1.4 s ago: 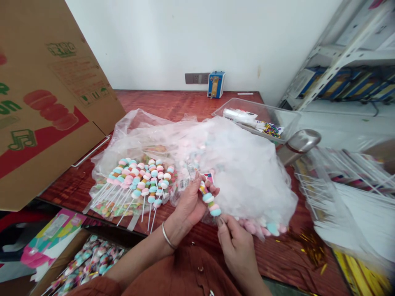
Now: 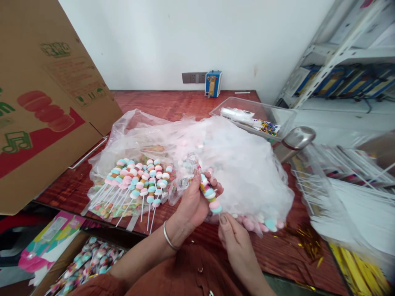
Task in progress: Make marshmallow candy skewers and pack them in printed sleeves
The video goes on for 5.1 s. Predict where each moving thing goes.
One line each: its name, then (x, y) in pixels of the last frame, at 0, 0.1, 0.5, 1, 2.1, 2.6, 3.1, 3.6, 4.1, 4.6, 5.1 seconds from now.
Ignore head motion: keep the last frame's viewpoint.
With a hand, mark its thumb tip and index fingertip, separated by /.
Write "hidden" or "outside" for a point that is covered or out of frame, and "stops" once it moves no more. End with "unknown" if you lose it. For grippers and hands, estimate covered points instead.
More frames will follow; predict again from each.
clear printed candy sleeve: (197, 170) (196, 168) (196, 172) (197, 171) (202, 181) (201, 182) (205, 184) (202, 182) (205, 179) (206, 179) (207, 182)
left hand: (200, 169)/(209, 176) (202, 170)/(211, 175) (200, 169)/(207, 176) (206, 169)/(208, 168) (206, 174)/(217, 183) (204, 167)/(208, 173) (212, 173)/(214, 181) (206, 169)/(208, 173) (210, 171)/(212, 173) (211, 167)/(211, 173) (214, 170)/(212, 175)
right hand: (219, 217)/(214, 226) (219, 216)/(213, 230) (223, 219)/(218, 209) (223, 211)/(215, 219) (224, 214)/(220, 227) (223, 217)/(220, 225) (224, 216)/(219, 219) (221, 223)/(210, 225) (226, 212)/(217, 220) (226, 218)/(221, 210) (227, 213)/(222, 210)

